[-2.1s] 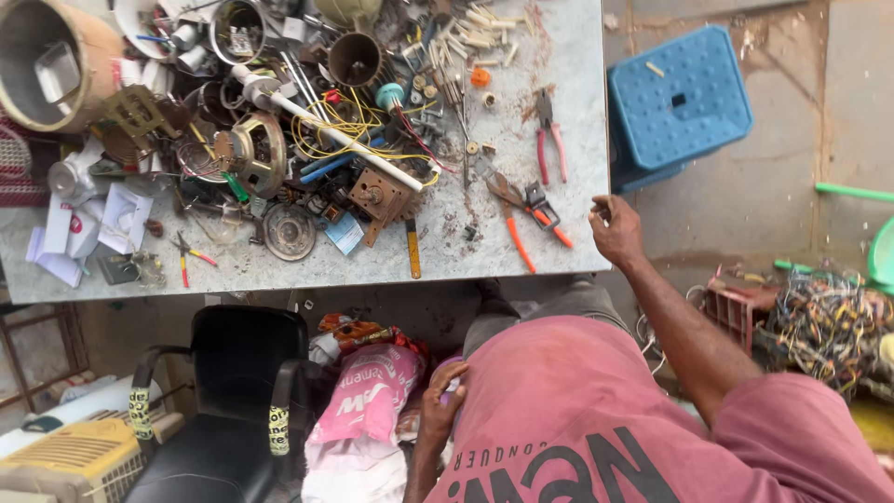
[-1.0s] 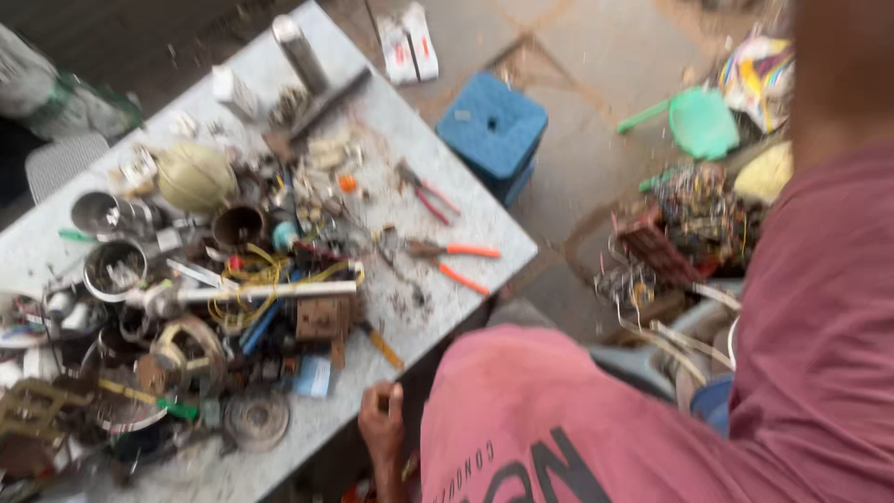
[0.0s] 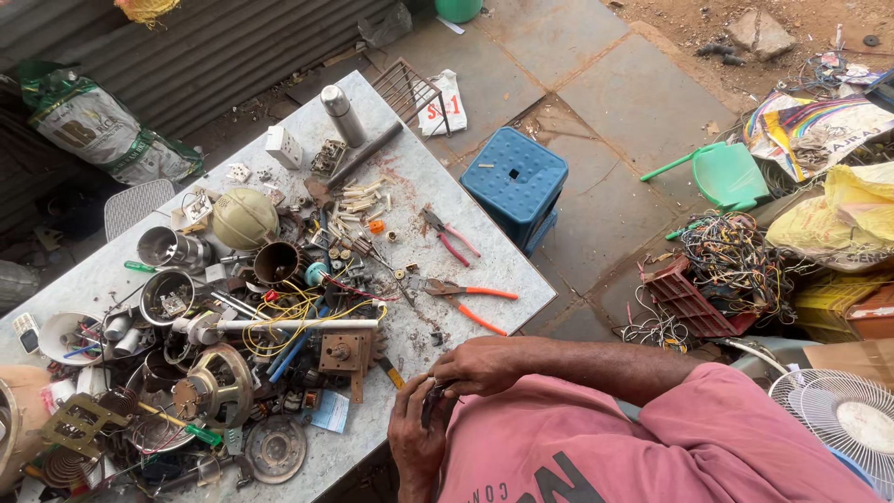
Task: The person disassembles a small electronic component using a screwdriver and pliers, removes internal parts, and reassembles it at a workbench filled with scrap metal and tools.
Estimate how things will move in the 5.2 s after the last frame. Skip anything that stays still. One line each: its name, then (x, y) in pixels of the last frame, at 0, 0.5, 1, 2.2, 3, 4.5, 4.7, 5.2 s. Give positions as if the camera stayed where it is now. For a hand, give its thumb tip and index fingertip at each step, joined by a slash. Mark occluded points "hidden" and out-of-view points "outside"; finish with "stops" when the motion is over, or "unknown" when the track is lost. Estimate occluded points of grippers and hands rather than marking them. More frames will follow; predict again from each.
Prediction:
small black electronic component: (434, 398) (475, 354) (448, 282) (368, 380) (274, 483) outside outside outside
left hand: (448, 396)/(431, 380) (474, 366)/(463, 342) (453, 284)/(434, 278) (378, 386)/(358, 379) (286, 468)/(275, 477) outside outside outside
right hand: (453, 399)/(441, 385) (476, 323)/(472, 327) (475, 269)/(475, 266) (424, 213)/(416, 173) (409, 248)/(392, 209) (295, 402)/(280, 391) (246, 402)/(231, 392) (150, 440)/(129, 432)

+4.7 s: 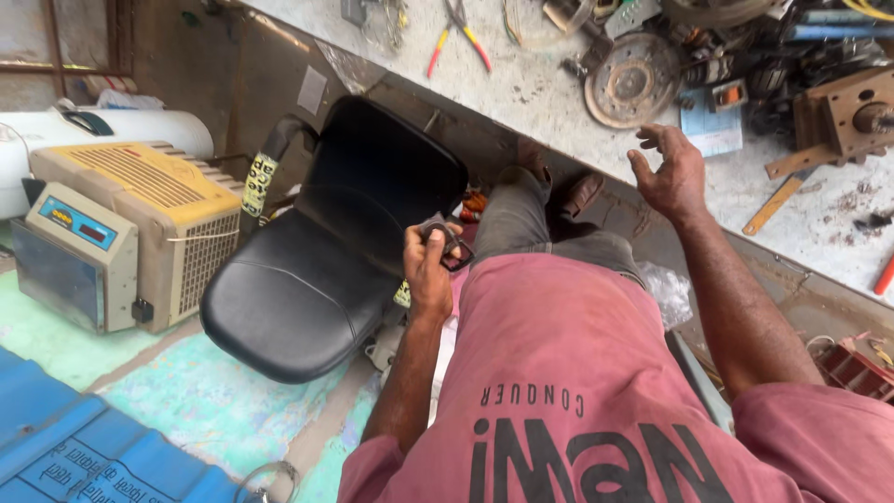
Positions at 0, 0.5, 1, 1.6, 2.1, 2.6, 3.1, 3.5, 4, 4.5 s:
small black electronic component: (443, 243) (366, 121) outside (417, 75) (334, 116) (269, 147) (292, 134) (305, 131) (315, 119) (342, 95)
long yellow screwdriver with green handle: outside outside outside (514, 67) (326, 151) (316, 193) (346, 171) (361, 155) (359, 147) (361, 168)
left hand: (435, 231)/(438, 230) (359, 101)/(364, 104) outside (416, 75)/(419, 88) (299, 159)/(311, 166) (268, 150)/(278, 145) (293, 142)/(300, 138) (306, 135)/(314, 132) (316, 125)/(323, 123) (347, 106)/(344, 96)
right hand: (630, 156)/(642, 132) (550, 26)/outside (532, 20)/(544, 6) (446, 99)/(457, 96) (285, 159)/(295, 153) (284, 178)/(288, 174) (302, 173)/(306, 166) (310, 170)/(316, 162) (328, 179)/(334, 166) (336, 203)/(349, 192)

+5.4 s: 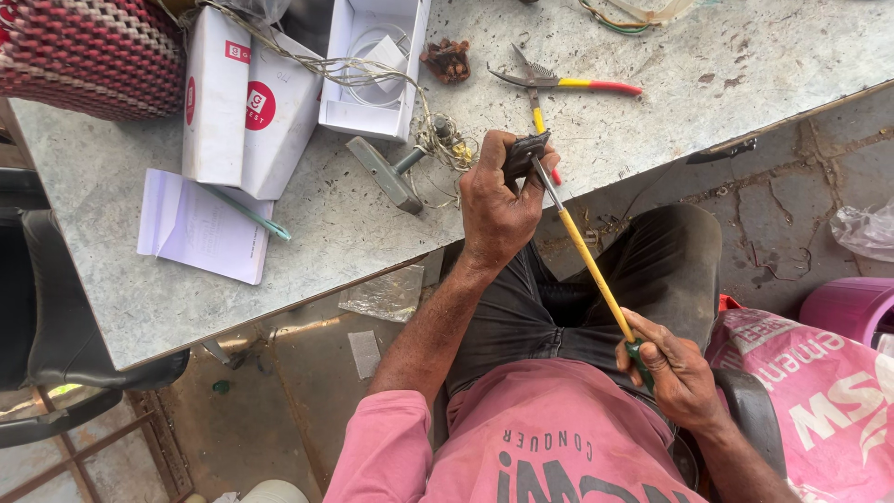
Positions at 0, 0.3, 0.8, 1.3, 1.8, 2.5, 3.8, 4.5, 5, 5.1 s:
small black electronic component: (525, 155) (527, 156) (523, 159) (517, 162) (518, 162) (521, 160) (524, 135) (521, 109) (530, 102) (532, 102)
long yellow screwdriver with green handle: (590, 265) (588, 264) (589, 274) (591, 281) (595, 286) (624, 288) (691, 233) (735, 175) (727, 158) (729, 157)
left hand: (554, 158)/(530, 156) (556, 160)/(531, 156) (552, 163)/(532, 154) (546, 160)/(528, 161) (547, 162)/(528, 161) (540, 160)/(522, 158) (543, 143)/(524, 138) (537, 111)/(517, 110) (540, 109)/(523, 116) (542, 110)/(524, 115)
right hand: (644, 348)/(624, 312) (641, 343)/(622, 309) (651, 352)/(627, 323) (648, 367)/(630, 332) (654, 371)/(637, 336) (686, 377)/(663, 334) (764, 288)/(793, 285) (796, 196)/(802, 195) (781, 168)/(778, 165) (771, 164)/(778, 157)

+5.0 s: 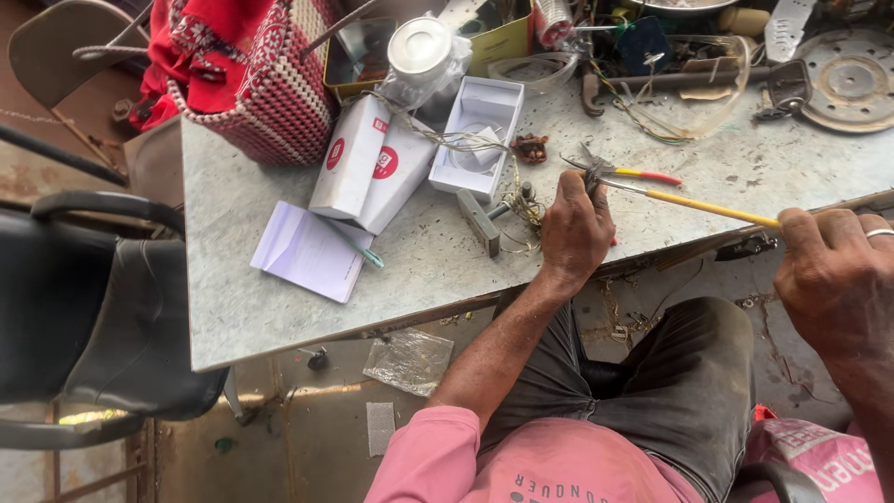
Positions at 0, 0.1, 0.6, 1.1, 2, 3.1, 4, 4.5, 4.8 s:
long yellow screwdriver with green handle: (754, 218) (756, 219) (751, 213) (753, 206) (713, 152) stops
left hand: (601, 182)/(587, 187) (604, 183)/(589, 186) (597, 182)/(582, 183) (593, 176)/(578, 177) (587, 178)/(573, 169) (591, 178)/(578, 171) (597, 178)/(580, 170) (586, 180)/(573, 161) (586, 179)/(593, 144)
right hand: (797, 232)/(795, 229) (789, 230)/(794, 224) (753, 213)/(768, 209) (714, 210)/(736, 197) (662, 145)/(670, 146) (592, 172)/(596, 169) (595, 172)/(600, 168) (627, 153)/(623, 150) (618, 174)/(616, 160)

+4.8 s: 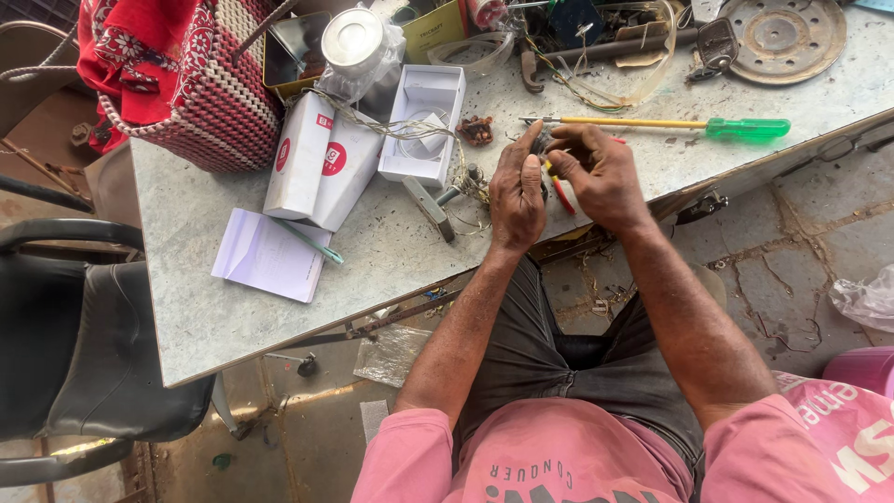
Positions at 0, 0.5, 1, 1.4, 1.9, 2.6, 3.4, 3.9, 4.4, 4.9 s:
small black electronic component: (541, 144) (527, 153) (538, 162) (536, 165) (545, 163) (544, 159) (548, 155) (554, 162) (544, 170) (539, 162)
left hand: (528, 158)/(532, 124) (529, 166)/(523, 126) (524, 156)/(525, 131) (533, 157)/(532, 131) (553, 170)/(547, 150) (545, 172)/(541, 140) (540, 171)/(539, 132) (563, 182)/(550, 142) (556, 177)/(552, 146) (539, 170)/(535, 149)
right hand: (559, 151)/(557, 138) (544, 176)/(555, 165) (539, 190)/(536, 139) (543, 165)/(545, 152) (557, 146)/(551, 144) (564, 135)/(560, 130) (559, 158)/(552, 131) (566, 164)/(580, 137) (555, 181)/(571, 146) (567, 157)/(570, 155)

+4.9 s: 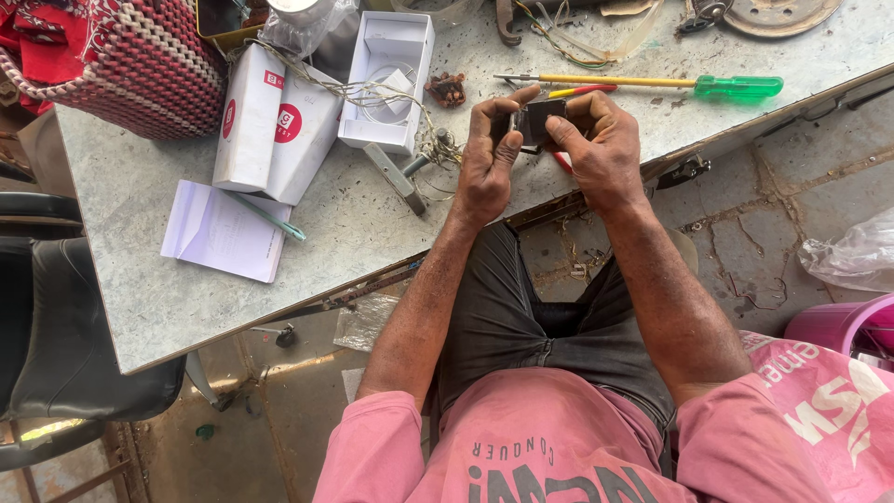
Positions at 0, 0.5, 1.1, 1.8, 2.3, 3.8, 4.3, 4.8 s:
small black electronic component: (522, 126) (523, 124) (520, 130) (540, 153) (555, 157) (530, 129) (520, 137) (522, 140)
small dark square plate: (546, 119) (572, 61) stops
left hand: (522, 136)/(519, 111) (514, 134)/(508, 107) (539, 154)/(509, 99) (568, 175)/(559, 120) (571, 184)/(570, 132) (521, 129)/(529, 89) (515, 131)/(519, 107) (532, 149)/(518, 119)
right hand: (553, 121)/(556, 118) (574, 69)/(589, 56) (538, 122)/(536, 108) (565, 144)/(552, 120) (581, 152)/(585, 133) (536, 143)/(547, 108) (542, 136)/(555, 137) (551, 116)/(548, 110)

